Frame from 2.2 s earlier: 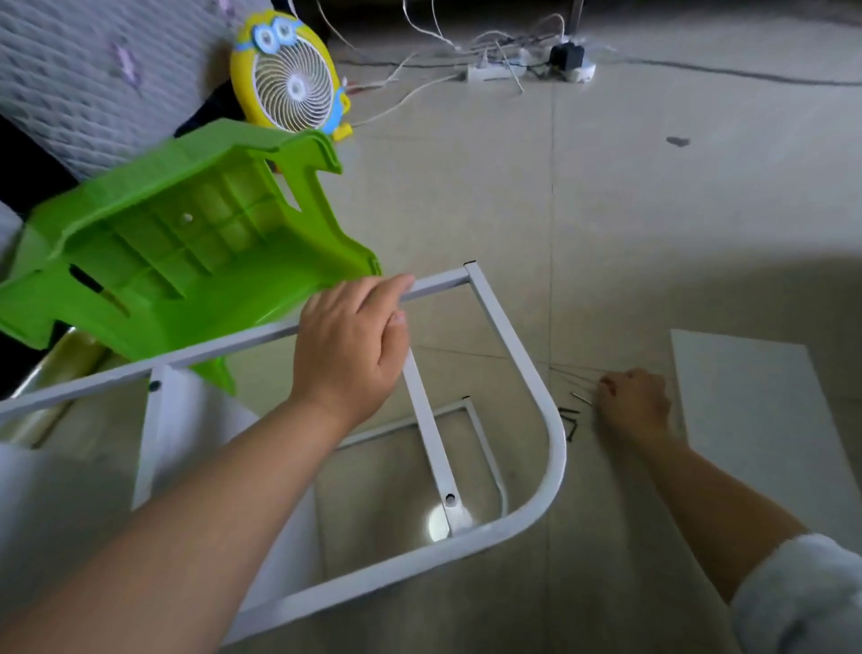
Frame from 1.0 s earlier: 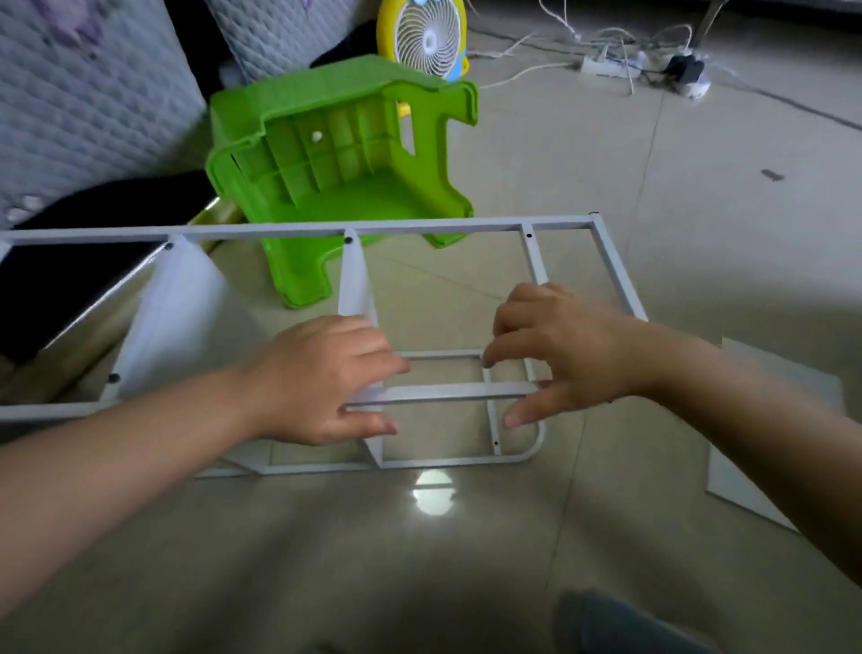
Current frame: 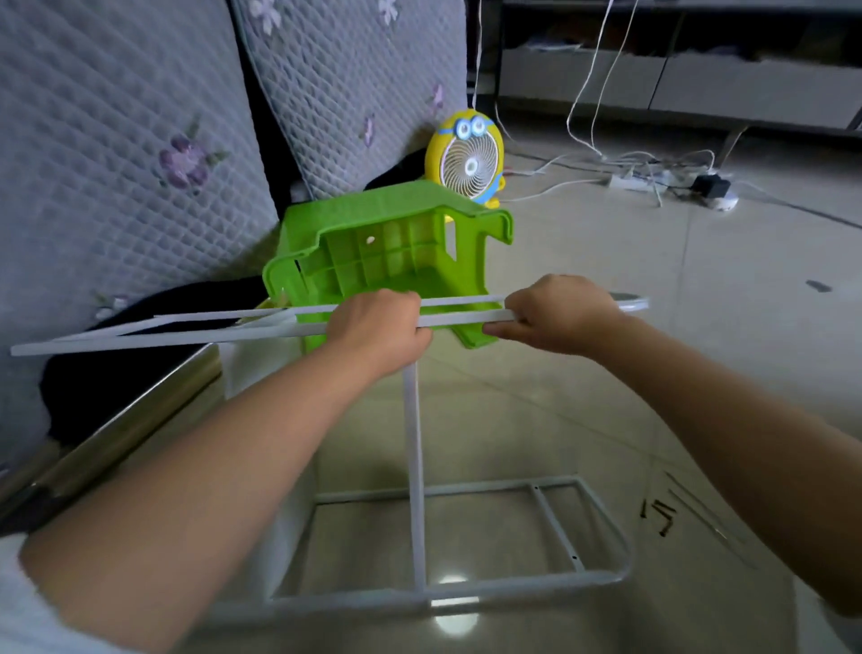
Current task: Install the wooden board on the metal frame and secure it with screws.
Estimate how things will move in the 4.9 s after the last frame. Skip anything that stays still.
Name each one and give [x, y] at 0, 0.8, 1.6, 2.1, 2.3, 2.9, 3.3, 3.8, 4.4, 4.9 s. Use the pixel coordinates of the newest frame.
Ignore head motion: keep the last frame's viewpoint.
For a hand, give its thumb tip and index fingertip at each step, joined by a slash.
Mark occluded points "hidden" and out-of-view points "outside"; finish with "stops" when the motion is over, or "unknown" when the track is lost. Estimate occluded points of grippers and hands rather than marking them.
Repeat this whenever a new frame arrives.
white metal shelf frame: [397, 432] [410, 432] [402, 420] [395, 501] [383, 510] [401, 430] [416, 423] [435, 410] [433, 413] [433, 421]
black screw: [665, 527] [665, 527] [665, 527] [665, 527] [665, 527] [665, 527] [665, 527] [665, 527] [683, 418] [704, 288]
left hand: [420, 315]/[405, 311] [425, 355]/[408, 326] [372, 576]/[342, 563] [351, 384]/[291, 389] [346, 375]/[304, 385] [374, 303]/[344, 303] [540, 330]/[509, 327] [653, 323]/[635, 310] [654, 326]/[636, 315] [571, 284]/[562, 272]
right hand: [480, 321]/[533, 320] [506, 340]/[493, 295] [448, 579]/[481, 579] [413, 376]/[477, 368] [407, 372]/[466, 378] [471, 294]/[460, 291] [657, 309]/[629, 289] [695, 525]/[690, 531] [680, 532]/[671, 533] [712, 293]/[696, 287]

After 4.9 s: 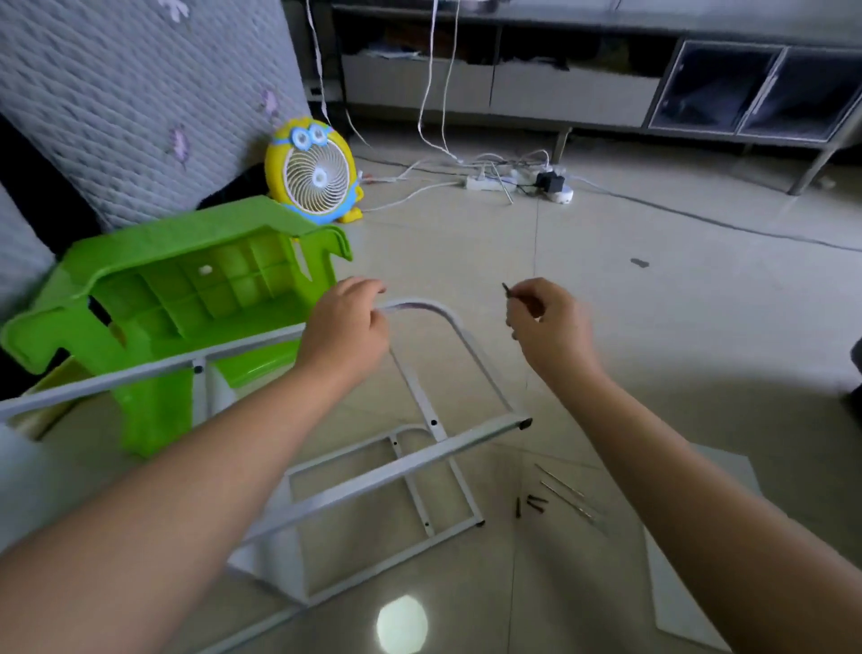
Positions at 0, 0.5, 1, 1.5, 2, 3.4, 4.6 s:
white metal shelf frame: [256, 485] [207, 502] [189, 496] [204, 498] [190, 519] [428, 454] [428, 454]
white wooden board: [700, 553] [700, 553] [700, 553] [700, 553] [700, 553] [684, 543] [670, 427]
black screw: [508, 290] [218, 349] [248, 327] [383, 307] [490, 309] [547, 527] [547, 527]
left hand: [378, 305]/[378, 289] [169, 377]/[173, 345] [212, 358]/[189, 370] [219, 358]/[183, 381] [263, 356]/[255, 342] [644, 578]/[622, 568] [620, 344]/[588, 336]
right hand: [516, 294]/[504, 289] [224, 336]/[226, 341] [251, 311]/[259, 318] [392, 289]/[391, 296] [505, 306]/[492, 309] [703, 559]/[781, 568] [790, 456]/[814, 489]

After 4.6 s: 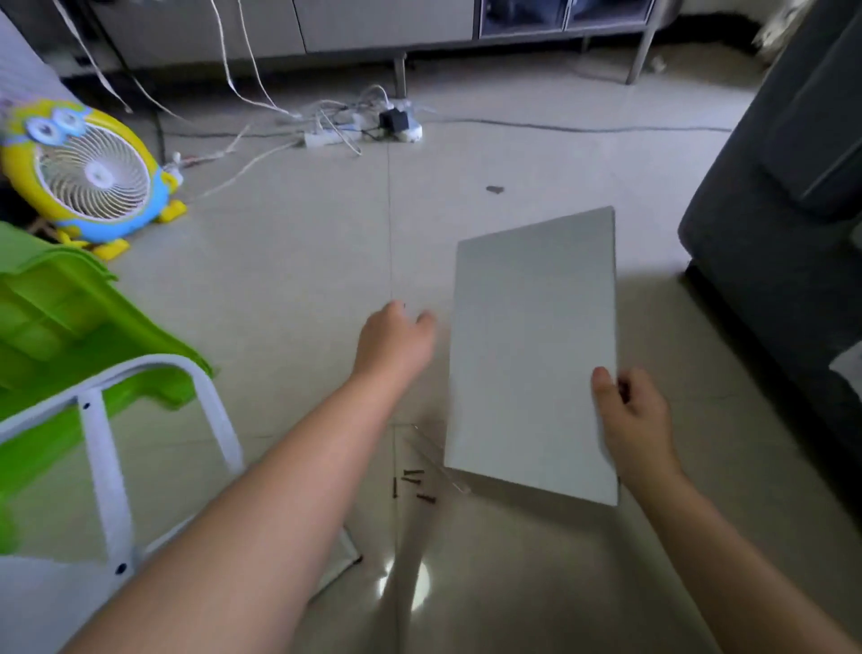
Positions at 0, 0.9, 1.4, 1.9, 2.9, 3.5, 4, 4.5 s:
white metal shelf frame: [108, 526] outside outside outside outside outside outside outside
white wooden board: [533, 353] [306, 518] outside [84, 598] [89, 579] [47, 631] [57, 637] outside
left hand: [420, 302]/[398, 298] [130, 419]/[96, 383] [103, 418]/[77, 368] [101, 452]/[84, 358] [60, 463]/[79, 403] [110, 490]/[144, 445] [105, 475]/[117, 479] [124, 464]/[144, 467]
right hand: [598, 370]/[614, 400] [405, 410]/[426, 425] [262, 544]/[283, 523] [247, 519]/[266, 523] [210, 609]/[229, 633] [198, 586]/[226, 572] [192, 585]/[234, 560] [159, 597]/[197, 533]

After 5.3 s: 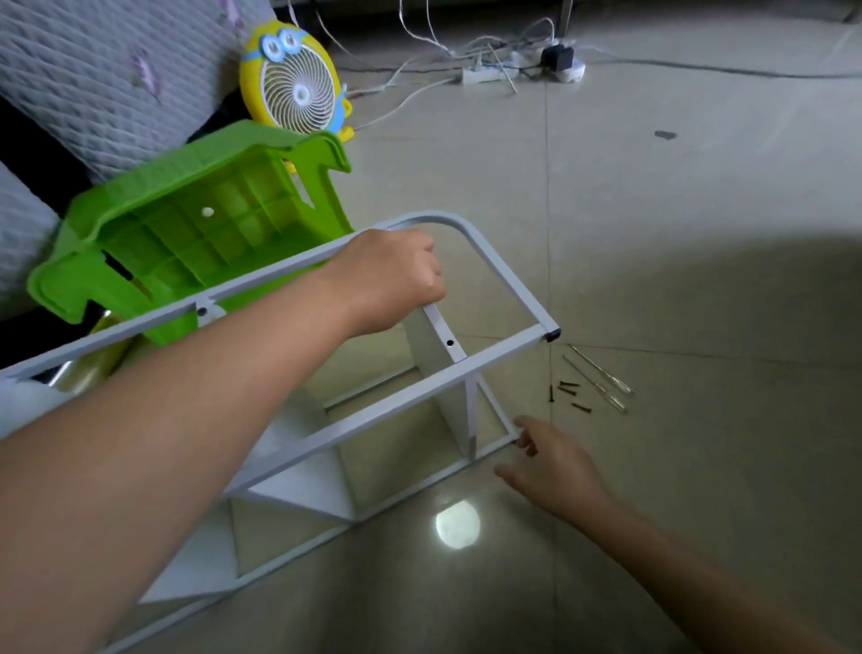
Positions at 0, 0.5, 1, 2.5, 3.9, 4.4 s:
left hand: [379, 292]/[404, 305] [370, 301]/[398, 306] [377, 295]/[398, 299] [399, 298]/[406, 301] [385, 300]/[405, 303] [386, 300]/[404, 303]
right hand: [493, 461]/[512, 415] [463, 445]/[468, 457] [520, 410]/[517, 411] [454, 392]/[463, 385] [459, 389]/[475, 423] [462, 378]/[469, 407]

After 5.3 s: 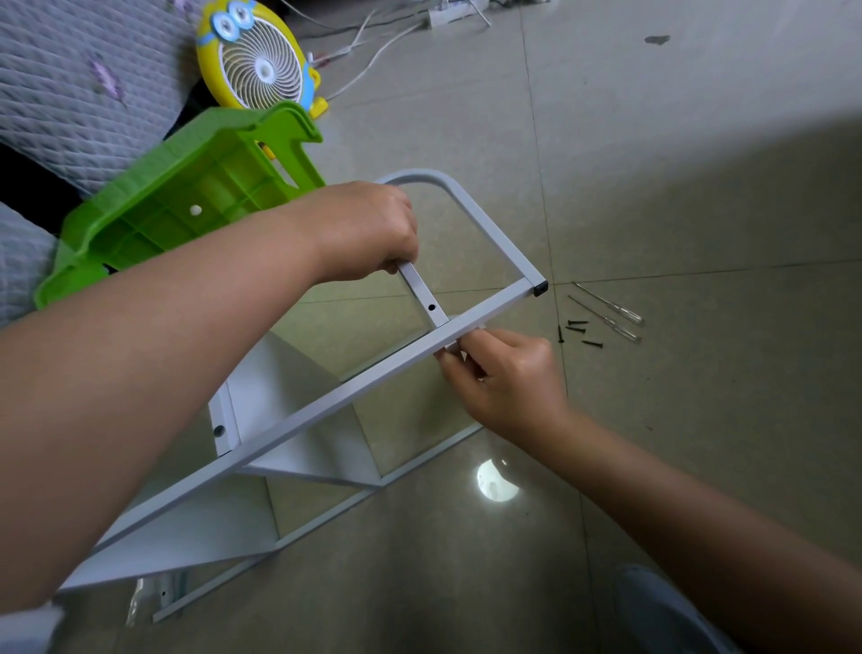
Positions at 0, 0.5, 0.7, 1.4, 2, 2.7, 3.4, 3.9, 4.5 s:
white wooden board: [434, 324] [433, 326] [434, 325] [441, 336] [424, 305] [419, 318] [414, 326] [408, 331] [409, 333]
black screw: [593, 342] [593, 342] [593, 342] [593, 343] [509, 185] [435, 300] [428, 302] [423, 303] hidden
left hand: [370, 259]/[386, 261] [392, 245]/[402, 255] [386, 251]/[400, 258] [348, 268]/[372, 271] [378, 249]/[373, 274] [366, 287]/[374, 281] [406, 238]/[419, 252] [401, 241]/[410, 254] [401, 243]/[407, 256]
right hand: [446, 336]/[464, 361] [445, 335]/[466, 361] [444, 336]/[463, 359] [601, 344]/[610, 346] [514, 195]/[515, 199] [447, 290]/[451, 311] [427, 303]/[436, 311] [413, 292]/[421, 305] [436, 313]/[438, 300]

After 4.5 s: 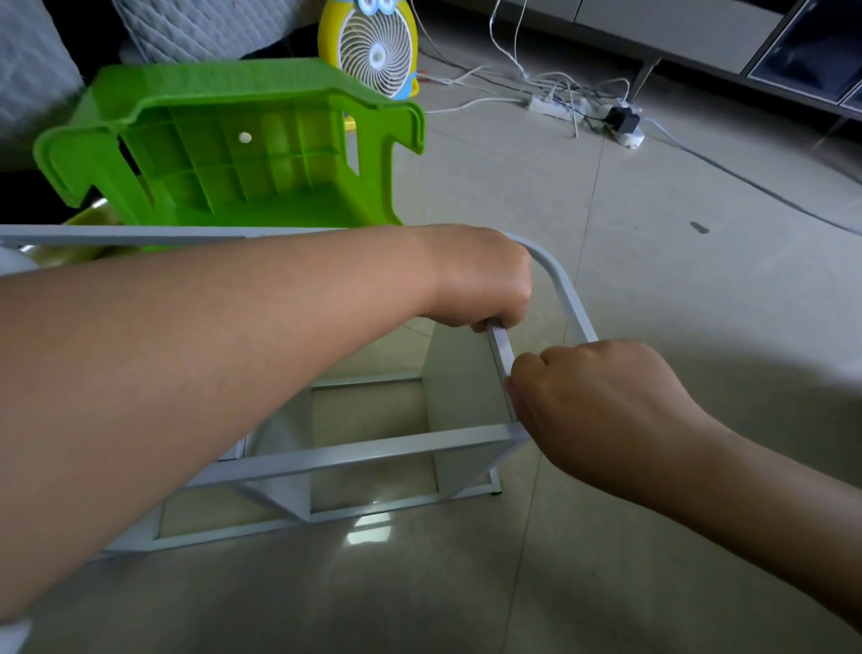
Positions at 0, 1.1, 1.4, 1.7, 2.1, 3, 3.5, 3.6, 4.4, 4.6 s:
white metal shelf frame: [263, 411] [305, 405] [312, 397] [320, 407] [324, 388] [311, 389] [310, 389] [307, 393] [270, 402] [276, 400]
white wooden board: [462, 398] [494, 410] [497, 422] [506, 428] [500, 409] [500, 409] [500, 409] [500, 409] [478, 345] [481, 337]
clear-handled screwdriver: [617, 436] [617, 436] [617, 436] [617, 436] [584, 408] [603, 344] [614, 348] [612, 341] [571, 315] [603, 284]
left hand: [488, 303]/[485, 316] [496, 325]/[470, 339] [493, 316]/[472, 337] [520, 296]/[508, 322] [502, 275]/[511, 242] [497, 276]/[509, 268] [527, 293]/[508, 290] [516, 321]/[501, 317] [506, 384]/[483, 390] [513, 391]/[499, 388]
right hand: [511, 397]/[536, 394] [511, 429]/[542, 405] [506, 422]/[568, 417] [636, 387]/[631, 402] [598, 409]/[597, 420] [609, 355]/[596, 331] [612, 336]/[578, 337] [631, 334]/[583, 339] [581, 332]/[584, 320] [624, 296]/[632, 280]

